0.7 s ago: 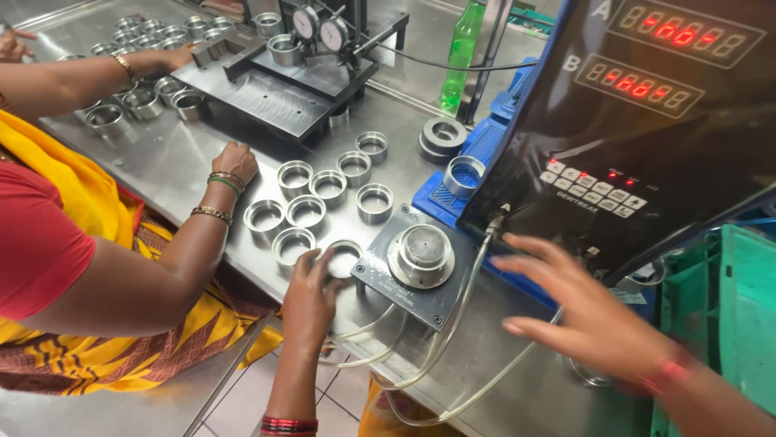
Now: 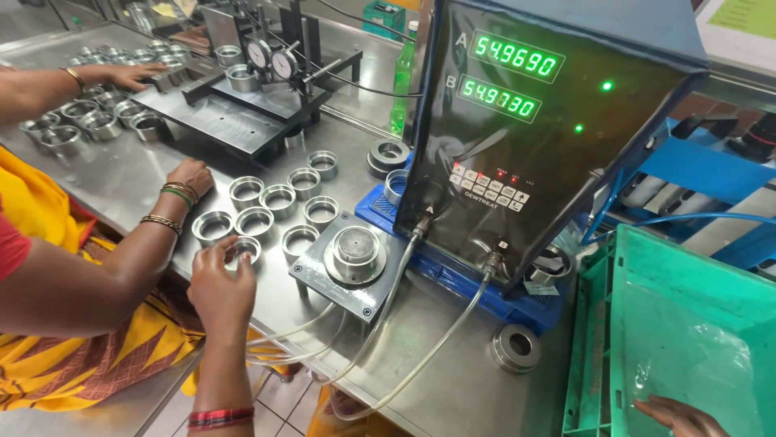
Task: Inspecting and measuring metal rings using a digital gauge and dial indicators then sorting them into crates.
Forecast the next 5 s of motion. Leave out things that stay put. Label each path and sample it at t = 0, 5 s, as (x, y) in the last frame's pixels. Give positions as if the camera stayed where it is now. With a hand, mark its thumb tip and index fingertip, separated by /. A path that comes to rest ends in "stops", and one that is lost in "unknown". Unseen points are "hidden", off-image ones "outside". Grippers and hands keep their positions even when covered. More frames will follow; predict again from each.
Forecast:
empty green crate: (691, 334) outside
right hand: (659, 410)/(649, 395) outside

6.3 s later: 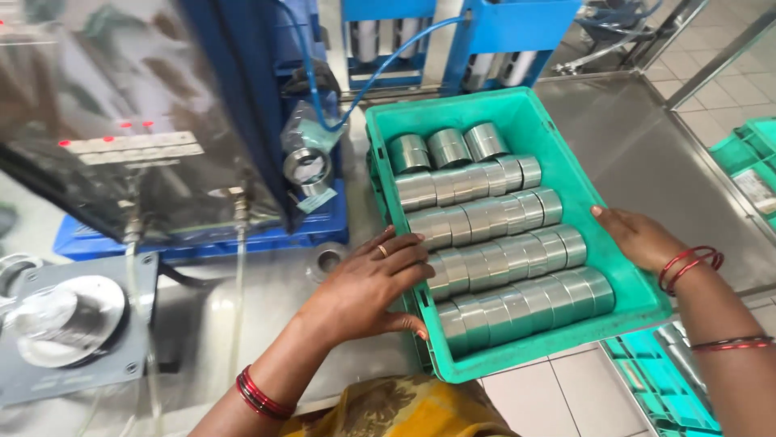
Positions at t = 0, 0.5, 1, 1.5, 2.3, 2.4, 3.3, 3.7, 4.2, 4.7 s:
green crate of metal rings: (503, 231) (474, 256) (379, 249) stops
shiny metal ring: (485, 142) (452, 153) (430, 160) (314, 208) outside outside (67, 342) stops
shiny metal ring: (447, 147) (447, 147) (447, 147) (447, 147) (447, 147) (447, 147) (447, 147) (447, 165) (458, 168) hidden
left hand: (423, 339)/(430, 270) (396, 371)/(384, 304) (227, 394)/(213, 373) outside outside outside outside (36, 337)/outside outside (87, 380)/outside
right hand: (596, 211)/(598, 221) (452, 172)/(439, 146) (431, 188)/(445, 164) unknown

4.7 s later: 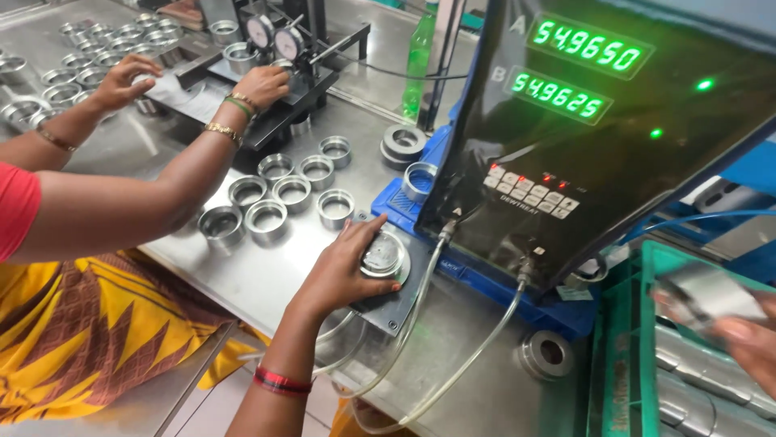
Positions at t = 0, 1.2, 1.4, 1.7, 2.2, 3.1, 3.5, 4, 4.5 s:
shiny metal ring: (381, 255) (316, 224) stops
shiny metal ring: hidden (376, 248) (379, 252) (393, 253) (392, 249) (371, 225) (267, 258) (288, 233) (288, 233)
shiny metal ring: (671, 294) (671, 294) (671, 294) (700, 307) (682, 288) (505, 256) (376, 237) (381, 251) (381, 251)
left hand: (397, 287)/(384, 211) (348, 249)/(326, 216) (397, 286)/(378, 220) (316, 244)/(302, 218) (412, 271)/(382, 220) (398, 248)/(366, 188) (302, 267)/(259, 230) (316, 272)/(313, 242) (306, 235)/(286, 220)

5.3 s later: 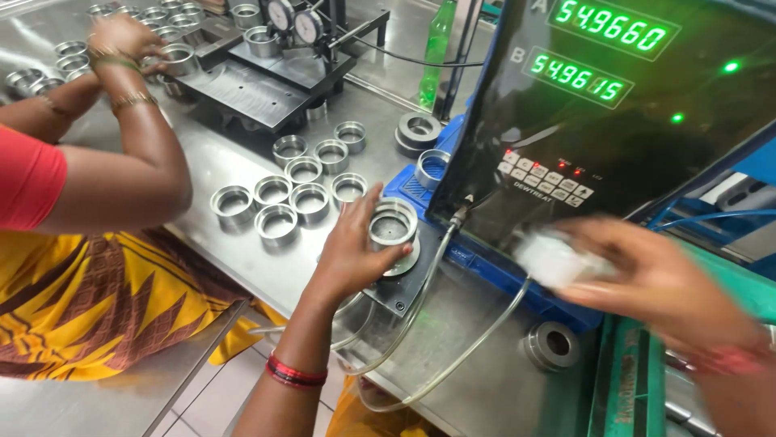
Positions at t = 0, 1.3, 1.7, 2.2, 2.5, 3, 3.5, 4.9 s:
shiny metal ring: (392, 223) (288, 219) (278, 203) stops
shiny metal ring: (560, 260) (390, 240) (390, 240) (392, 231) (310, 201) (290, 248) (276, 225) (274, 226)
shiny metal ring: hidden (681, 352) (665, 335) (573, 283) (392, 227) (382, 226) (390, 244) (346, 205)
left hand: (409, 249)/(375, 182) (300, 239)/(293, 205) (344, 227)/(339, 206) (407, 262)/(384, 196) (342, 223)/(289, 180) (313, 261)/(264, 228) (291, 237)/(268, 209) (379, 234)/(333, 175)
right hand: (581, 295)/(577, 256) (687, 375)/(684, 325) (667, 353)/(661, 305) (560, 322)/(545, 249) (375, 260)/(392, 202) (367, 253)/(383, 199) (585, 302)/(584, 289) (409, 279)/(415, 217)

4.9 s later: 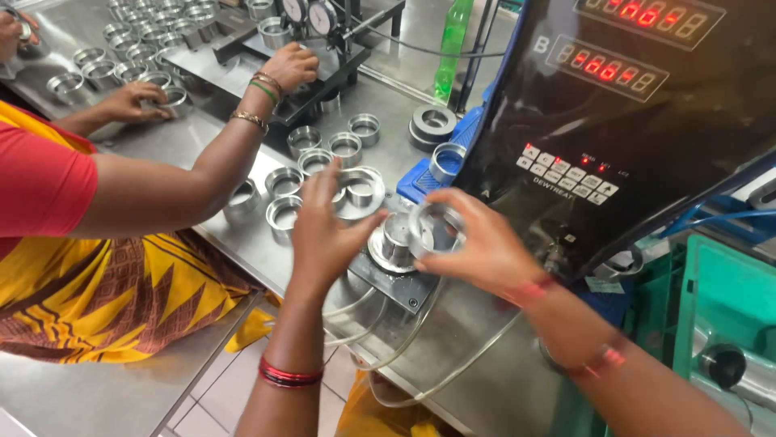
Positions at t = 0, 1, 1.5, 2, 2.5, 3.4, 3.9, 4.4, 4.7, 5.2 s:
shiny metal ring: (358, 194) (294, 227) (301, 210) stops
shiny metal ring: (436, 228) (391, 225) (408, 233) (406, 231) (401, 232) (301, 256) (300, 243) (282, 206) stops
shiny metal ring: hidden hidden hidden (724, 353) outside (393, 220) (398, 234) (398, 234) (398, 234) (408, 220)
shiny metal ring: hidden hidden hidden hidden hidden hidden hidden hidden (686, 328) (672, 270)
left hand: (391, 224)/(343, 163) (319, 239)/(277, 209) (412, 256)/(376, 211) (336, 234)/(328, 207) (420, 263)/(391, 202) (326, 270)/(282, 232) (322, 264)/(290, 221) (311, 238)/(309, 210) (359, 234)/(352, 209) (429, 254)/(402, 187)
right hand: (421, 269)/(428, 206) (376, 260)/(396, 201) (662, 336)/(675, 323) (737, 375)/(715, 324) (753, 362)/outside (383, 250)/(387, 195) (589, 303)/(586, 282) (666, 352)/(671, 310) (669, 345)/(698, 324) (658, 313)/(653, 230)

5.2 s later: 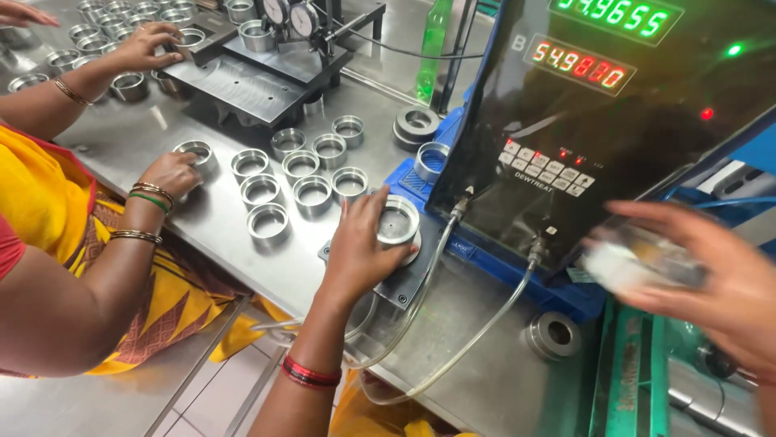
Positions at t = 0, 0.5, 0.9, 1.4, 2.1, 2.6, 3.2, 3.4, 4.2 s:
shiny metal ring: (394, 220) (268, 246) (277, 248) (271, 224) (258, 227) stops
shiny metal ring: (643, 257) (383, 220) (373, 227) (384, 238) (384, 238) (384, 238) (386, 227) (370, 204) (277, 257)
shiny metal ring: hidden hidden hidden hidden (706, 322) (684, 323) (635, 283) (440, 245) (389, 228)
left hand: (415, 251)/(387, 187) (300, 256)/(244, 225) (306, 258)/(238, 231) (286, 239)/(255, 209) (323, 235)/(317, 210) (380, 237)/(373, 216) (402, 253)/(376, 196) (390, 230)/(348, 174) (306, 264)/(254, 237)
right hand: (630, 296)/(623, 220) (367, 249)/(371, 194) (365, 248)/(381, 193) (690, 312)/(695, 301) (681, 335)/(755, 323) (661, 331)/(697, 307) (630, 324)/(615, 249) (431, 284)/(431, 218) (429, 288)/(431, 222)

